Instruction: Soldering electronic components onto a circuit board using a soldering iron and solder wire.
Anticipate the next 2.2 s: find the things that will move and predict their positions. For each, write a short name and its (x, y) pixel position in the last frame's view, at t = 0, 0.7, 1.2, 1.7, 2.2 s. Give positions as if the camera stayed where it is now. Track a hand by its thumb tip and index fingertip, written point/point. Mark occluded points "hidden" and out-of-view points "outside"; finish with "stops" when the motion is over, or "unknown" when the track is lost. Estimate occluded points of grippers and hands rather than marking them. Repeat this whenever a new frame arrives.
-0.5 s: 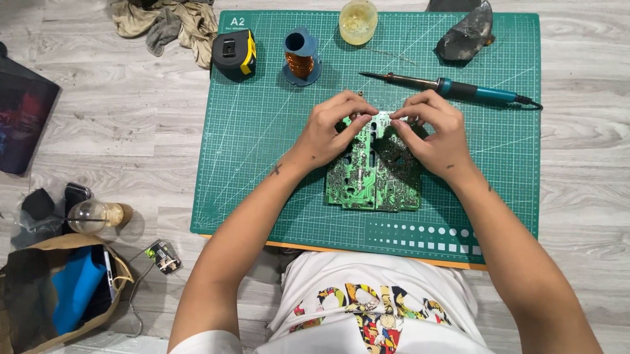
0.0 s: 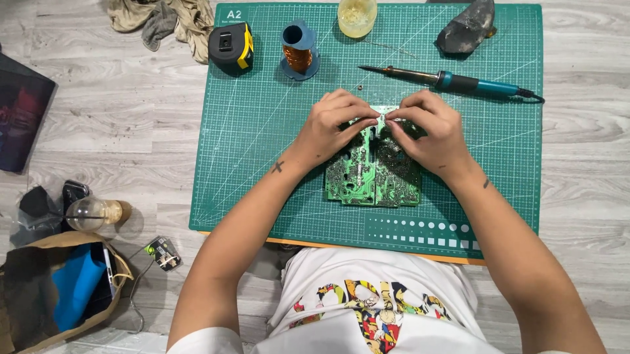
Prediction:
teal-handled soldering iron: (452, 82) (451, 80) (462, 71) (515, 70) (519, 87)
left hand: (376, 120)/(379, 116) (365, 110)/(366, 105) stops
right hand: (391, 117)/(389, 117) (443, 91)/(455, 67) (454, 84)/(460, 66) (533, 49)/(537, 69) (533, 58)/(503, 78)

